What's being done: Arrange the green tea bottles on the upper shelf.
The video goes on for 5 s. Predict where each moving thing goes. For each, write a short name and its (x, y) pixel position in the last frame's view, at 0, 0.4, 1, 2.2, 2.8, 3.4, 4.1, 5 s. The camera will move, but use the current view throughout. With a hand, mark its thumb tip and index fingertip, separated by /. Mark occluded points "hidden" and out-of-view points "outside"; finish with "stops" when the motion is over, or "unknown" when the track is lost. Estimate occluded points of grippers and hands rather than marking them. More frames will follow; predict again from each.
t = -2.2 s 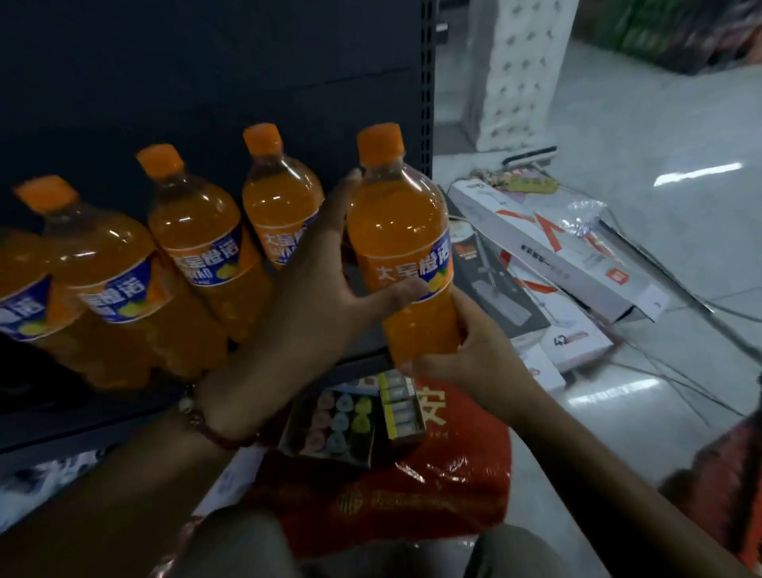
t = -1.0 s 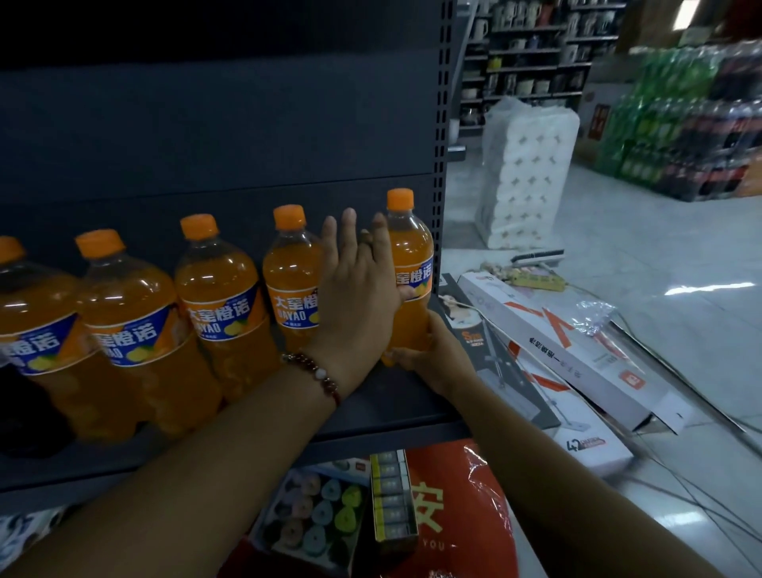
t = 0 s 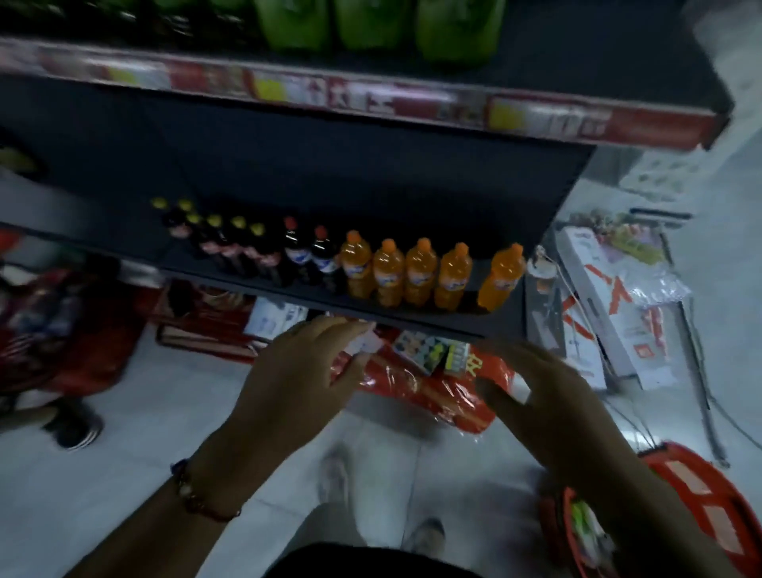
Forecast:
left hand: (363, 354)/(360, 324) (9, 327)/outside outside outside outside outside outside outside
right hand: (478, 385)/(474, 340) (164, 343)/(158, 267) outside outside outside outside outside outside

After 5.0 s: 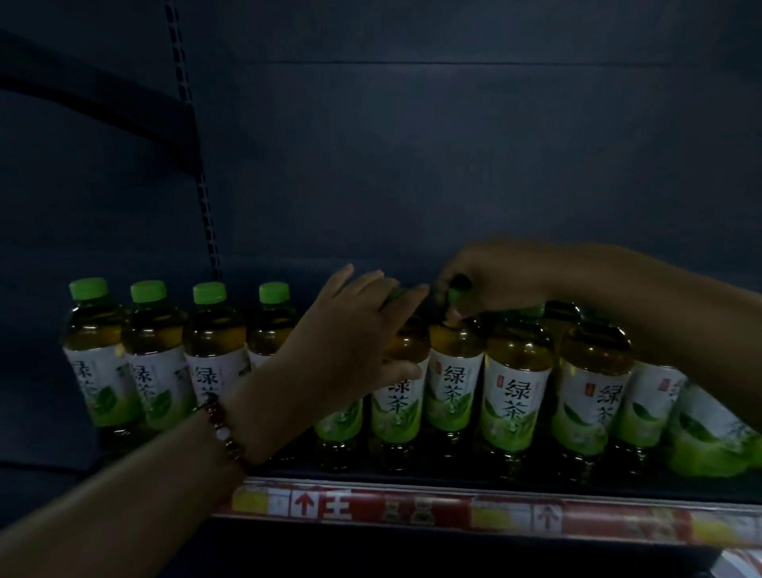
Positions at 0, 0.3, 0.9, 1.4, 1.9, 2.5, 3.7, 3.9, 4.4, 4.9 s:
small green tea bottle: (454, 369) (461, 380) (495, 362) stops
small green tea bottle: (514, 387) (514, 387) (527, 387) (550, 410) stops
left hand: (420, 370)/(420, 278) (417, 369)/(411, 285) (506, 366)/(488, 271) (558, 372)/(550, 280) (557, 373)/(547, 279) (642, 381)/(607, 278) (640, 388)/(613, 282) (643, 382)/(614, 282) unknown
right hand: (444, 318)/(431, 313) (448, 327)/(426, 305) (545, 303)/(524, 265) (601, 332)/(569, 303) (590, 331)/(567, 297) (706, 338)/(692, 276) (694, 327)/(666, 317) (722, 326)/(666, 296) unknown

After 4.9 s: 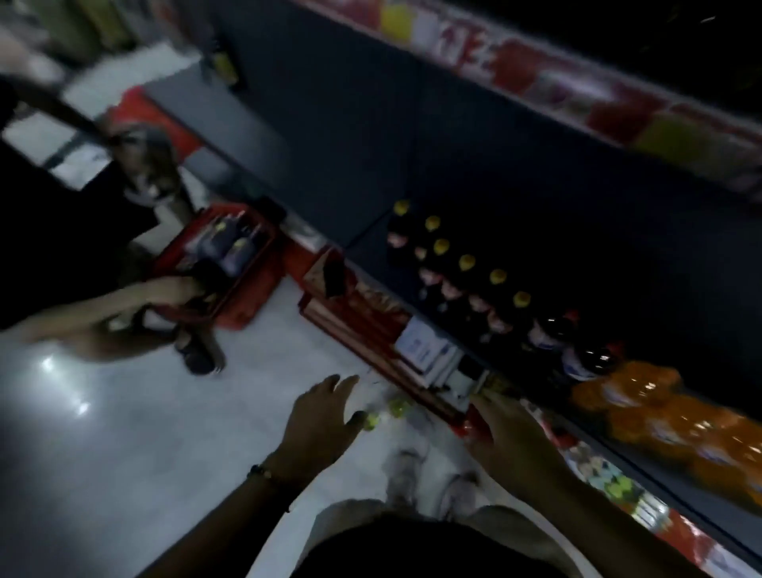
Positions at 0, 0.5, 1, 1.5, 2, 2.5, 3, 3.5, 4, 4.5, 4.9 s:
small green tea bottle: (383, 414) (383, 414) (375, 392) (315, 435) (252, 283) hidden outside hidden hidden hidden hidden
left hand: (368, 407)/(356, 368) (329, 488)/(324, 475) (337, 432)/(334, 420) (291, 424)/(319, 428) (255, 225)/(311, 256) unknown
right hand: (460, 429)/(465, 385) (386, 452)/(384, 428) (363, 408)/(358, 387) (321, 462)/(298, 438) (236, 360)/(265, 326) unknown

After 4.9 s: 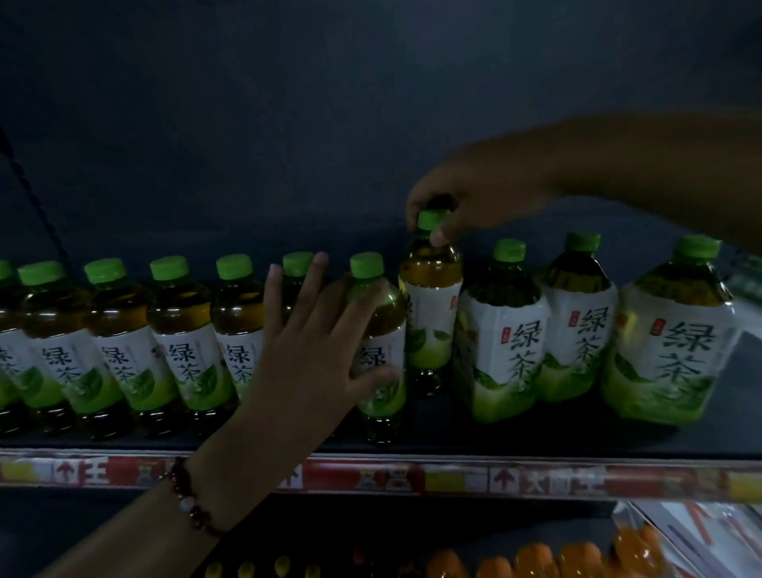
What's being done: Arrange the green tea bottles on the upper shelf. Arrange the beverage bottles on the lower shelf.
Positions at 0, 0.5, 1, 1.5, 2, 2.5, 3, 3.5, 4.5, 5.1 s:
small green tea bottle: (430, 300) (441, 348) (455, 375) stops
large green tea bottle: (501, 334) (501, 334) (501, 334) (511, 348) (525, 355) stops
large green tea bottle: (575, 322) (575, 322) (575, 322) (575, 322) (575, 322) (581, 322) (609, 342) (618, 352) (629, 354) (629, 354)
large green tea bottle: (669, 334) (669, 334) (669, 334) (669, 334) (699, 340) (740, 320) (740, 320) (740, 320) (726, 342) (743, 362)
left hand: (401, 364)/(375, 282) (389, 370)/(376, 283) (440, 367)/(421, 262) (519, 332)/(483, 246) (582, 314)/(519, 232) (578, 322)/(527, 237) (577, 324)/(525, 238) (564, 325)/(527, 228) (625, 368)/(613, 293) (613, 369)/(619, 293)
right hand: (430, 243)/(408, 234) (437, 293)/(414, 279) (477, 242)/(462, 204) (506, 275)/(504, 271) (671, 311)/(643, 235) (574, 261)/(557, 229) (599, 275)/(585, 266) (615, 273)/(605, 273) (695, 260)/(703, 266) (707, 274)/(721, 268)

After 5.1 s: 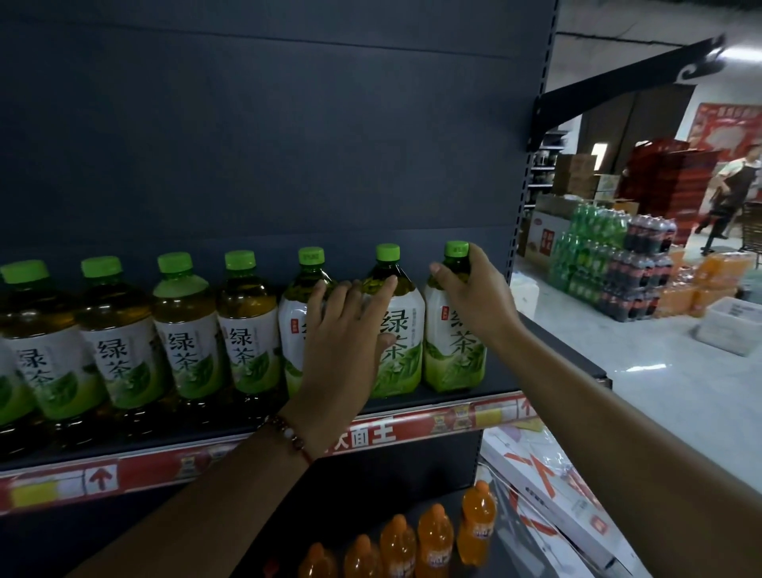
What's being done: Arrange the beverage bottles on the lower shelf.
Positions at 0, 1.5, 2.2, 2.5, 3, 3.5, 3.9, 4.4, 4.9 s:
orange soda bottle: (476, 523) (475, 509) (495, 528) (496, 531) (493, 529) (496, 545) stops
orange soda bottle: (435, 542) (435, 542) (435, 542) (439, 542) (461, 540) (462, 560) stops
orange soda bottle: (398, 548) (398, 548) (398, 548) (398, 548) (398, 548) (398, 548) (395, 545) (427, 556) (430, 559)
orange soda bottle: (362, 558) (362, 558) (362, 558) (362, 558) (362, 558) (362, 558) (360, 572) (373, 562) (392, 568)
left hand: (389, 338)/(383, 279) (456, 567)/(442, 521) outside/(457, 556) outside/(435, 563) outside/(456, 568) outside outside outside outside
right hand: (435, 262)/(447, 258) (465, 562)/(479, 527) outside/(505, 554) outside/(507, 553) outside/(499, 553) outside/(503, 577) outside/(402, 566) outside outside

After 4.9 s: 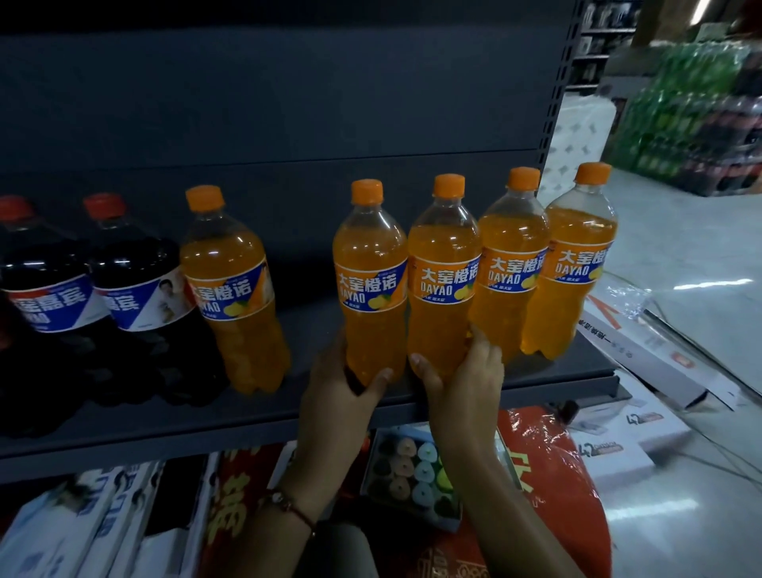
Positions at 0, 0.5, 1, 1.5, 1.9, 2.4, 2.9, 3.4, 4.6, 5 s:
orange soda bottle: (444, 278) (418, 297) (418, 297) (418, 297) (418, 297) (418, 297) (418, 297) (418, 297) hidden hidden
orange soda bottle: (232, 292) (233, 293) (255, 290) (296, 294) (297, 294) (295, 296) (279, 288) stops
red-capped cola bottle with blue label: (145, 304) (145, 304) (145, 304) (154, 301) (173, 301) (219, 300) (211, 300) (209, 300) (178, 311) (178, 311)
red-capped cola bottle with blue label: (54, 307) (54, 307) (54, 307) (54, 307) (54, 307) (54, 307) (61, 310) (82, 300) (153, 306) (153, 306)
left hand: (392, 367)/(360, 325) (266, 371)/(202, 339) (290, 356)/(240, 329) (210, 376)/(136, 351) (223, 375)/(170, 354) (267, 376)/(221, 358) (135, 385)/(52, 362) (143, 373)/(68, 351) outside outside
right hand: (413, 353)/(470, 322) (373, 286)/(400, 222) (206, 225)/(226, 210) (263, 226)/(258, 196) (264, 225)/(262, 197) (259, 223)/(262, 203) (218, 208)/(212, 142) (182, 227)/(183, 207) (159, 240)/(153, 193) outside

